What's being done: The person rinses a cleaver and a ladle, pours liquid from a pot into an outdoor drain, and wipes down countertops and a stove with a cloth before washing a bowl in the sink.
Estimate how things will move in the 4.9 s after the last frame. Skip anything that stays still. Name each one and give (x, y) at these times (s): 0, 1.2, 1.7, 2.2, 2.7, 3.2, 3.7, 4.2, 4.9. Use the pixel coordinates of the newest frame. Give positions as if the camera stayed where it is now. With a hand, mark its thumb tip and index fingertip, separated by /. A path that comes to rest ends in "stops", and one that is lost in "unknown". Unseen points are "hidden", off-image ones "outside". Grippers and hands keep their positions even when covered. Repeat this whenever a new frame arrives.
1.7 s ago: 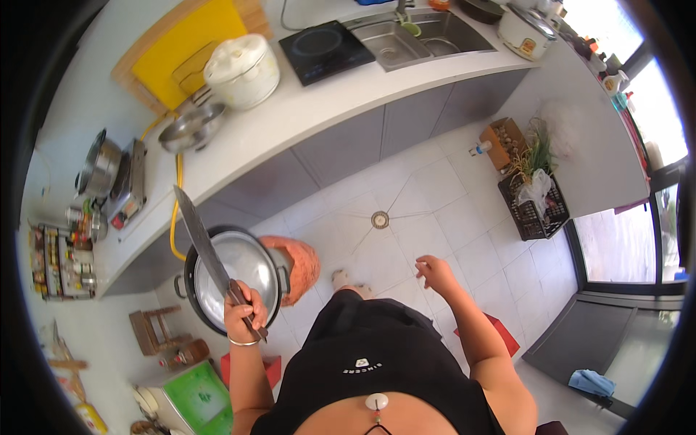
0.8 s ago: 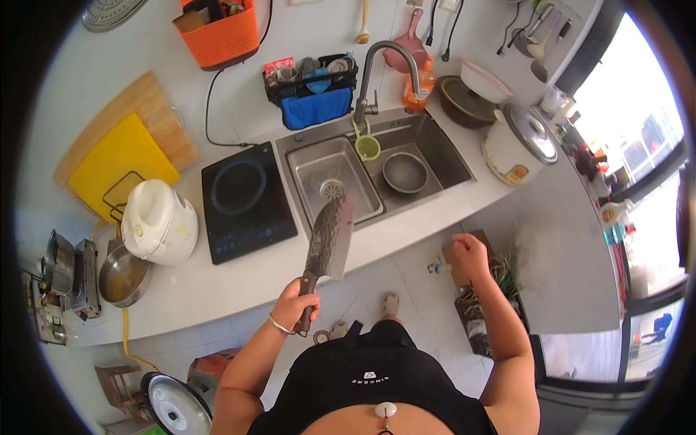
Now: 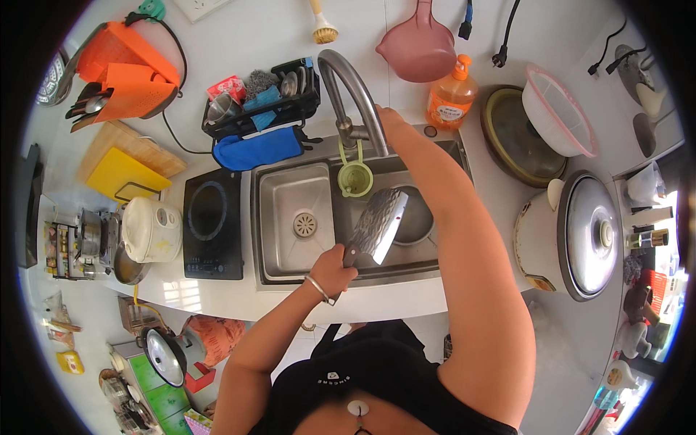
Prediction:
cleaver with dark wooden handle: (372, 231) (386, 225) (387, 213) (376, 242) (374, 246) (304, 334) (206, 405) outside (178, 410)
steel gooseneck faucet with lever: (344, 98) (352, 111) (347, 114) (348, 112) (349, 100) (349, 100) (349, 100) hidden hidden
left hand: (351, 271)/(346, 263) (371, 257)/(364, 249) (357, 246)/(363, 227) (347, 274)/(348, 259) (340, 285)/(343, 265) (298, 356)/(284, 342) (228, 427)/(221, 425) outside (188, 422)/(188, 422)
right hand: (376, 133)/(373, 124) (402, 135)/(398, 116) (386, 134)/(390, 124) (362, 117)/(365, 114) (469, 184)/(466, 180) (316, 351)/(309, 344) (269, 371)/(270, 369) (187, 388)/(190, 389) (149, 390)/(151, 389)

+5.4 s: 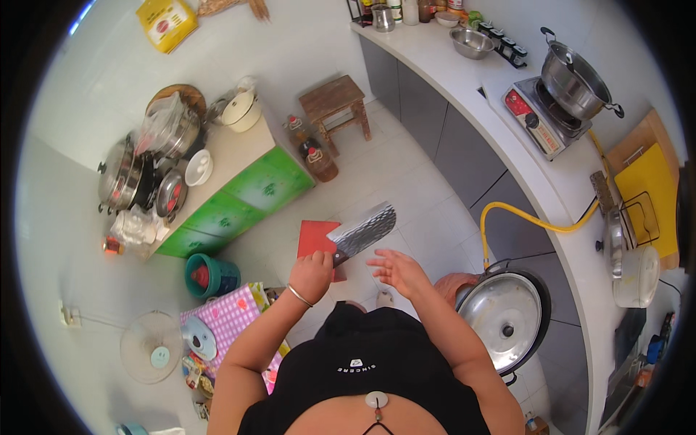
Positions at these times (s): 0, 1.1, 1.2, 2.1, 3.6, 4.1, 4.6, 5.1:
cleaver with dark wooden handle: (357, 234) (363, 34) (357, 19) outside outside outside outside outside
left hand: (328, 267)/(326, 261) (365, 17)/(363, 16) (359, 5)/(355, 4) outside outside outside outside outside
right hand: (387, 251)/(377, 255) (381, 58)/(370, 63) (383, 63)/(373, 68) outside outside outside outside (379, 59)/(382, 61)

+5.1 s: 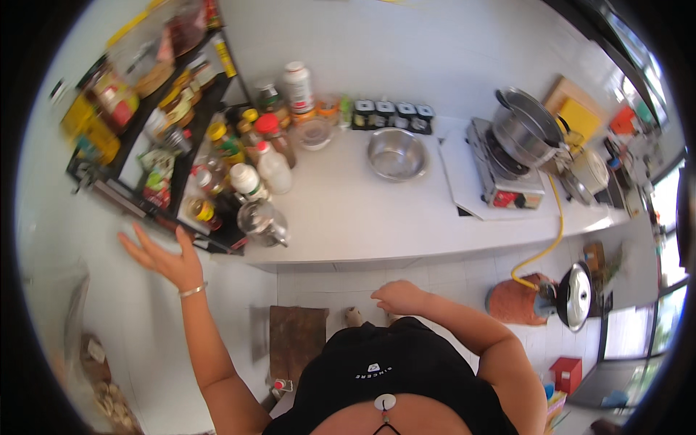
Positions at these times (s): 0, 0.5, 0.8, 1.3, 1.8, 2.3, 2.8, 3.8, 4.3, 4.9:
steel stockpot with black handles: (527, 127) (527, 127) (527, 127) (527, 127) (527, 127) (527, 127) (526, 125) (539, 131) (581, 173) (619, 322)
steel ladle with brown handle: hidden hidden hidden hidden (557, 132) (557, 132) (551, 126) (561, 133) (602, 186) (626, 349)
left hand: (176, 226)/(134, 222) (393, 264)/(396, 245) (472, 270)/(480, 257) (523, 257)/(529, 250) (491, 129)/(489, 116) (489, 106)/(483, 105) (491, 93)/(486, 100) (511, 98)/(508, 102) (562, 123)/(557, 123) (633, 268)/(632, 264)
right hand: (380, 305)/(380, 301) (443, 333)/(443, 329) (481, 341)/(483, 335) (501, 344)/(502, 341) (569, 229)/(574, 217) (557, 133)/(562, 127) (565, 117)/(563, 123) (579, 137)/(574, 138) (614, 209)/(613, 206) (620, 370)/(621, 369)

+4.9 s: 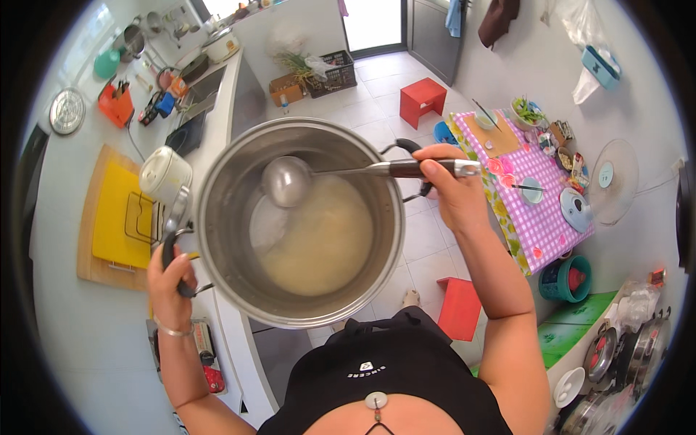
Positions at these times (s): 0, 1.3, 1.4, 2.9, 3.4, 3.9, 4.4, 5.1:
steel stockpot with black handles: (300, 222) (439, 121) (438, 120) (413, 110) (396, 109) (385, 100) (392, 86) (403, 80)
steel ladle with brown handle: (364, 171) (470, 111) (470, 109) (438, 116) (419, 119) (400, 102) (408, 82) (423, 79)
pale food scraps: hidden hidden hidden hidden (392, 130) (381, 109) (389, 84) (412, 79)
left hand: (183, 254)/(180, 255) (401, 97)/(402, 97) (400, 98)/(402, 99) (386, 96)/(388, 94) (369, 98)/(372, 97) (360, 89)/(363, 89) (370, 75)/(371, 75) (381, 63)/(383, 65)
right hand: (424, 164)/(422, 156) (486, 120)/(485, 118) (484, 117)/(483, 115) (454, 127)/(454, 125) (439, 123)/(436, 125) (420, 106)/(418, 108) (426, 85)/(424, 87) (431, 83)/(428, 84)

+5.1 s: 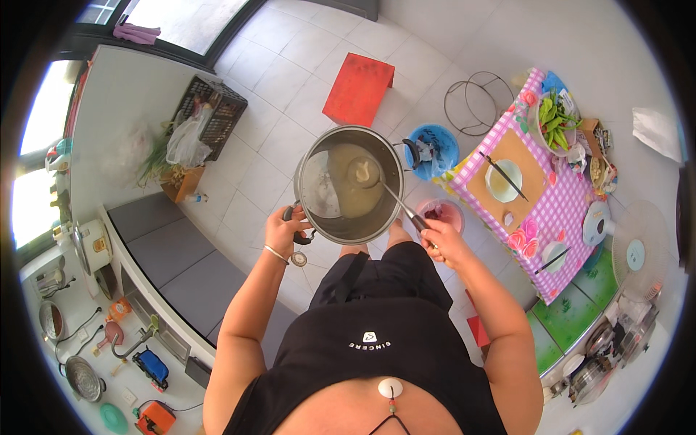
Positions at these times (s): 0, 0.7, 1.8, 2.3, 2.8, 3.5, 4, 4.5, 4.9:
steel stockpot with black handles: (349, 185) (355, 199) (356, 197) (349, 194) (346, 194) (347, 193) (346, 191) (340, 190) (346, 186)
steel ladle with brown handle: (396, 199) (395, 218) (382, 237) (377, 244) (379, 246) (378, 240) (400, 218) (456, 179) (469, 179)
pale food scraps: (363, 172) hidden (353, 232) (349, 234) (350, 236) (348, 234) (360, 187) (433, 153) hidden
right hand: (424, 233)/(418, 230) (423, 251)/(418, 242) (420, 270)/(411, 259) (413, 282)/(411, 259) (416, 288)/(413, 262) (417, 275)/(411, 268) (443, 254)/(431, 248) (457, 216)/(466, 199) (470, 216)/(470, 211)

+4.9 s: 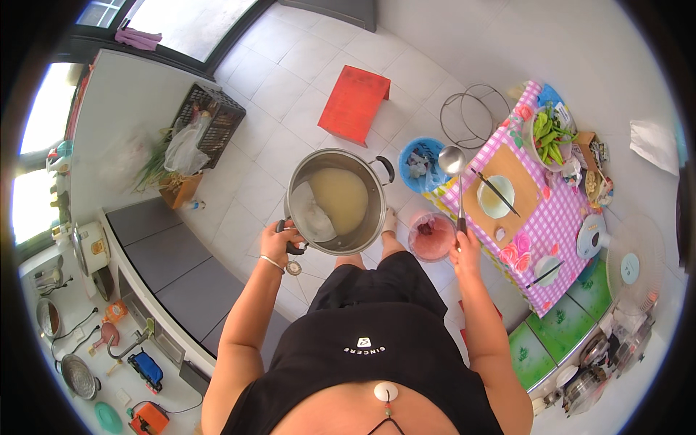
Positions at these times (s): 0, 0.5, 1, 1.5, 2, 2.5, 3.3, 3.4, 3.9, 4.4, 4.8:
steel stockpot with black handles: (336, 202) (327, 176) (232, 118) (172, 73) (161, 38) (160, 25) (156, 16) (153, 16) (139, 14) (134, 13) (127, 15)
steel ladle with brown handle: (459, 196) (369, 181) (276, 108) (199, 64) (181, 15) (172, 6) outside outside outside (141, 1) (135, 3)
dark-framed glass door: (190, 27) (190, 27) (190, 27) (190, 27) (190, 27) outside outside outside outside outside hidden
pink cloth: (138, 39) (138, 39) (138, 39) (138, 39) (138, 39) (138, 39) (133, 30) (134, 23) outside outside outside
left hand: (293, 234)/(293, 223) (274, 221)/(275, 206) (199, 168)/(203, 156) (150, 119)/(152, 112) (144, 74)/(145, 72) (153, 45)/(151, 46) (153, 27)/(152, 29) (151, 25)/(149, 28) (137, 23)/(135, 25) (130, 22)/(128, 24) (122, 26)/(122, 27)
right hand: (459, 233)/(459, 227) (412, 232)/(407, 202) (297, 135)/(297, 123) (210, 54)/(214, 62) (151, 5)/(155, 2) (136, 28)/(138, 27) (132, 22)/(135, 22) (133, 16)/(136, 15) outside outside outside

